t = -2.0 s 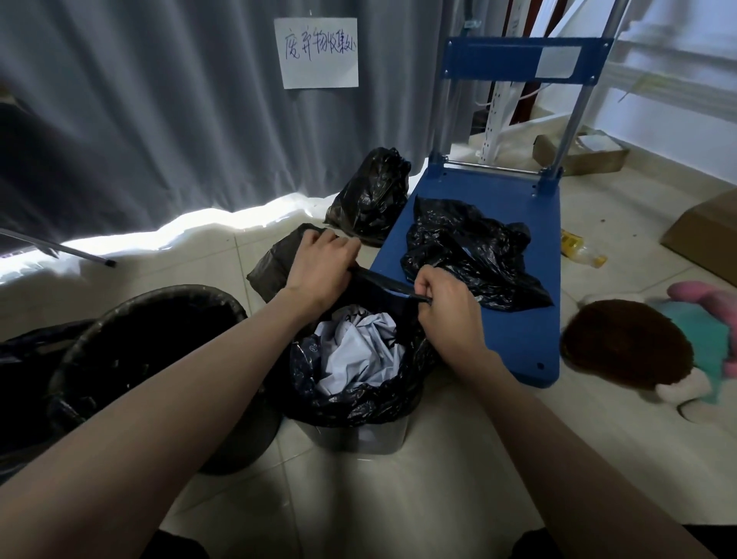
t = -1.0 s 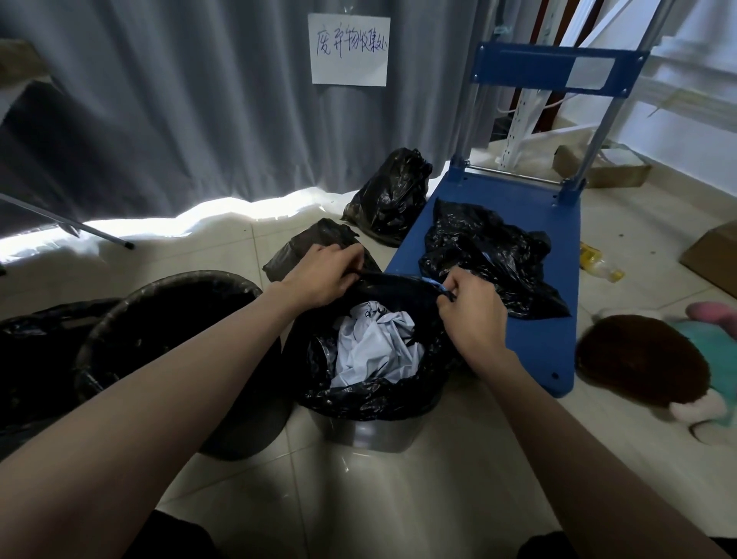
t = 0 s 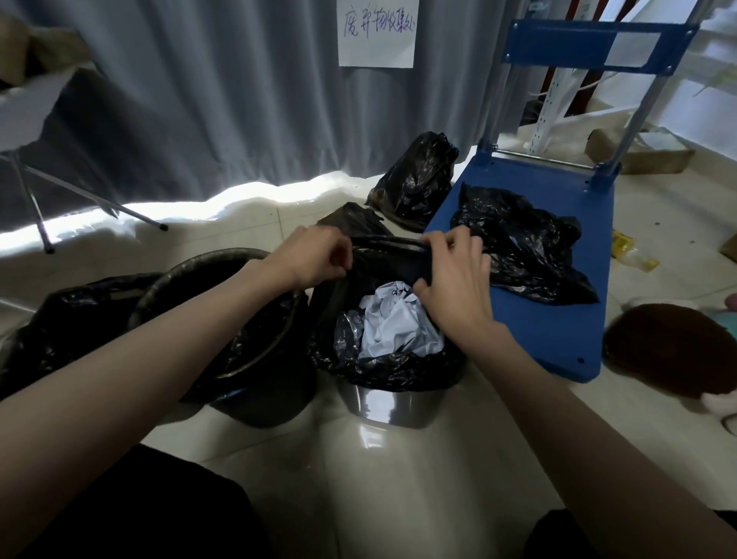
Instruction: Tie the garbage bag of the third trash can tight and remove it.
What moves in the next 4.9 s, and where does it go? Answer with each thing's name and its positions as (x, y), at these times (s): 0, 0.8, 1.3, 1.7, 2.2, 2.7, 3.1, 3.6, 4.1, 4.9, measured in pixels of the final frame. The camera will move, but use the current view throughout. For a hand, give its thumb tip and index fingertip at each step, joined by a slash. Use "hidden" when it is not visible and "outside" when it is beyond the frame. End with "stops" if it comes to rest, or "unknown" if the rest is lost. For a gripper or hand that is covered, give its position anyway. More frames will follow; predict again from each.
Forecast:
left hand: (342, 269)/(347, 262) (340, 378)/(341, 344) (344, 341)/(345, 324) (352, 372)/(339, 347) (324, 305)/(329, 304) (348, 311)/(347, 313) (326, 294)/(318, 289) (342, 288)/(333, 272) (393, 264)/(391, 244) (448, 207)/(447, 210)
right hand: (423, 280)/(428, 241) (371, 347)/(379, 350) (364, 379)/(369, 360) (370, 342)/(369, 346) (371, 357)/(378, 368) (413, 337)/(424, 342) (425, 329)/(450, 306) (469, 295)/(469, 288) (479, 266)/(480, 249) (460, 275)/(469, 274)

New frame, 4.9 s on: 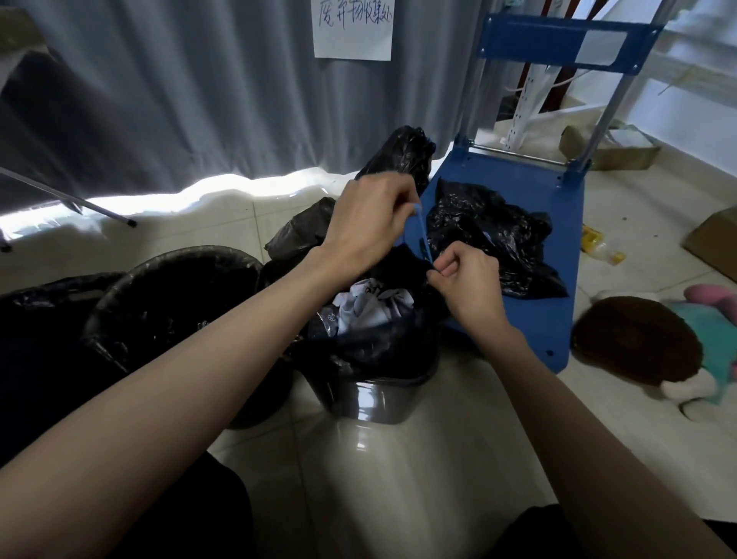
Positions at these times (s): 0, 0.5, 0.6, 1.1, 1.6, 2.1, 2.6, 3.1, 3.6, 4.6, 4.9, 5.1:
filled black garbage bag with blue drawstring: (368, 317) (372, 319) (371, 318) (376, 319) (371, 318) (364, 316) (351, 326) (352, 334) (347, 332) (368, 329) stops
left hand: (416, 204)/(415, 207) (448, 194)/(454, 190) (426, 209)/(441, 183) (387, 263)/(390, 258) (418, 251)/(409, 245) (388, 260)/(379, 237) (309, 301)/(298, 295) (314, 259)/(312, 257) (334, 213)/(331, 211) (328, 300)/(322, 290) (371, 281)/(352, 273) (358, 262)/(348, 268)
right hand: (431, 272)/(438, 271) (413, 238)/(414, 245) (418, 236)/(419, 252) (443, 218)/(436, 219) (411, 260)/(425, 246) (417, 279)/(435, 277) (315, 309)/(311, 306) (324, 300)/(332, 301) (313, 276)/(316, 274) (385, 217)/(368, 230) (361, 224)/(347, 229) (351, 257)/(371, 237)

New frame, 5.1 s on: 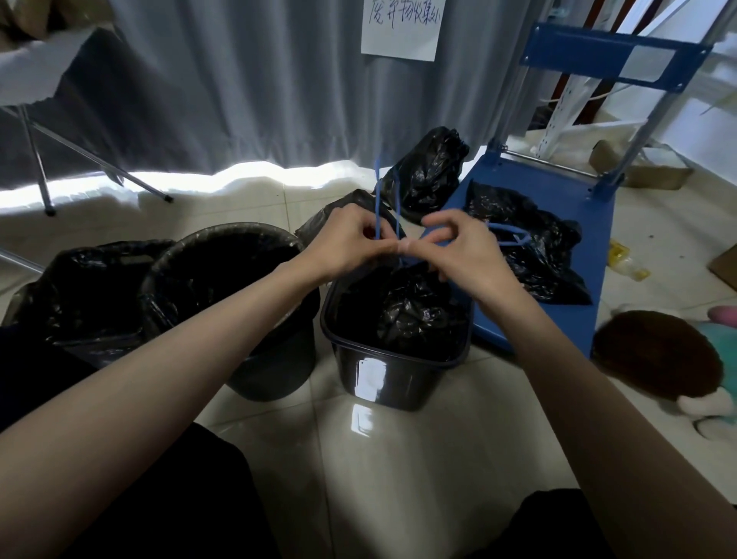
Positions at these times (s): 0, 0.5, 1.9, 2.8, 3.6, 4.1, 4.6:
filled black garbage bag with blue drawstring: (409, 309) (405, 311) (416, 312) (415, 310) (416, 313) (425, 313) (416, 313)
left hand: (406, 246)/(395, 252) (396, 239)/(385, 247) (425, 236)/(424, 211) (403, 256)/(397, 253) (433, 264)/(418, 258) (442, 268)/(436, 267) (413, 246)/(417, 254)
right hand: (403, 240)/(419, 224) (398, 293)/(407, 290) (421, 248)/(417, 245) (432, 247)/(432, 255) (437, 233)/(426, 242) (446, 237)/(445, 231) (411, 259)/(419, 252)

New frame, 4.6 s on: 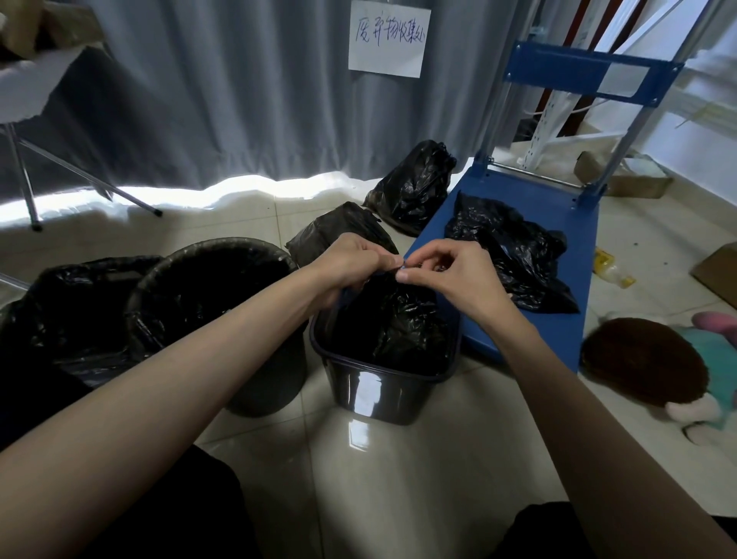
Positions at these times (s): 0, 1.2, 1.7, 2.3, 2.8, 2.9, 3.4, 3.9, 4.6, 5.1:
filled black garbage bag with blue drawstring: (403, 327) (388, 328) (394, 335) (388, 332) (399, 328) (401, 327) (398, 337) (402, 332) stops
left hand: (399, 261)/(403, 268) (361, 266)/(356, 264) (390, 319)/(388, 317) (385, 287)/(357, 306) (381, 284)/(379, 287) (380, 273)/(380, 278) (382, 295)/(389, 299) (403, 269)/(400, 268) (409, 270)/(398, 263) (396, 286)/(392, 279)
right hand: (396, 274)/(405, 267) (415, 297)/(435, 297) (417, 315)/(413, 308) (401, 318)/(393, 312) (417, 269)/(418, 270) (423, 258)/(422, 261) (415, 278)/(410, 282) (410, 284)/(405, 279) (405, 278)/(402, 282) (421, 266)/(414, 267)

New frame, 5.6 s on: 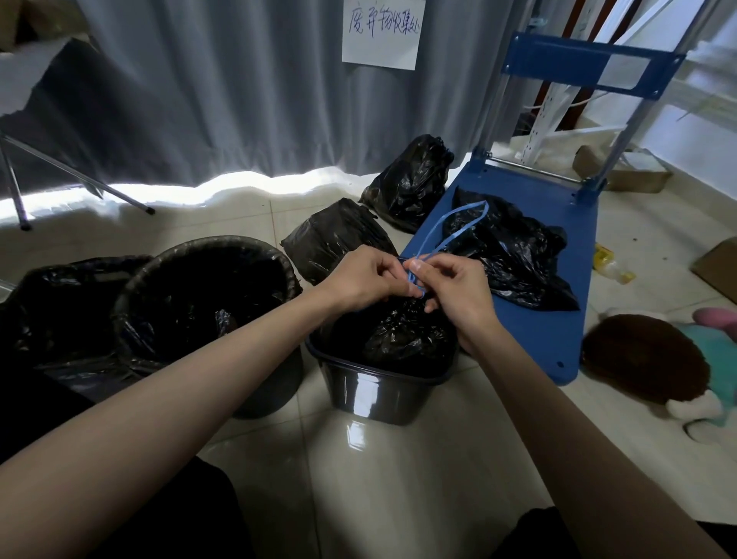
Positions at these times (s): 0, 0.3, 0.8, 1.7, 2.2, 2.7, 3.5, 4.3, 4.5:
filled black garbage bag with blue drawstring: (401, 334) (403, 333) (407, 332) (392, 330) (393, 327) (388, 329) (384, 319) (405, 275) (411, 255)
left hand: (421, 291)/(408, 291) (410, 286)/(407, 278) (417, 288)/(414, 285) (393, 274)/(395, 284) (386, 272)/(387, 277) (392, 259)/(390, 259) (376, 283)/(392, 279) (398, 173)/(412, 174) (400, 106)/(411, 113)
right hand: (412, 260)/(408, 271) (419, 259)/(413, 275) (420, 266)/(421, 278) (388, 290)/(401, 282) (407, 285)/(412, 290) (400, 319)/(414, 307) (404, 289)/(403, 284) (433, 201)/(443, 177) (450, 133)/(452, 108)

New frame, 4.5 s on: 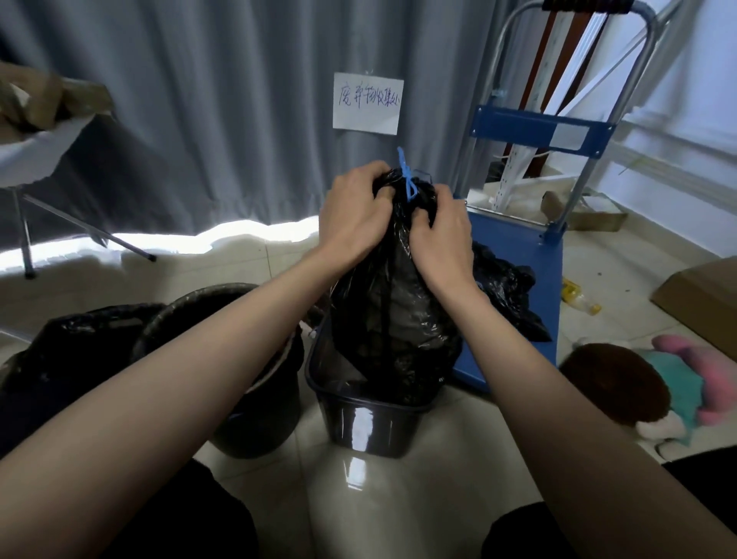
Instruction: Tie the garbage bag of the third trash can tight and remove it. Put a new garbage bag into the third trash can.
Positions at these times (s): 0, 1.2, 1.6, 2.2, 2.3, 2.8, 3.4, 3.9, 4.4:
filled black garbage bag with blue drawstring: (397, 297) (372, 234) (372, 245) stops
empty black garbage bag: (504, 290) (504, 290) (504, 290) (468, 301) (468, 304) (466, 305) (469, 256) (420, 269) (369, 319)
left hand: (384, 188)/(392, 193) (356, 213)/(362, 211) (365, 239)/(362, 223) (450, 262)/(445, 248) (462, 276)/(456, 265) (461, 290)/(456, 280) (432, 203)/(428, 198) (373, 198)/(384, 200) (351, 207)/(357, 209)
right hand: (422, 206)/(424, 186) (386, 204)/(375, 207) (390, 239)/(383, 226) (482, 265)/(480, 253) (490, 277)/(488, 271) (504, 277)/(495, 278) (478, 142)/(466, 136) (435, 248)/(442, 207) (368, 298)/(358, 321)

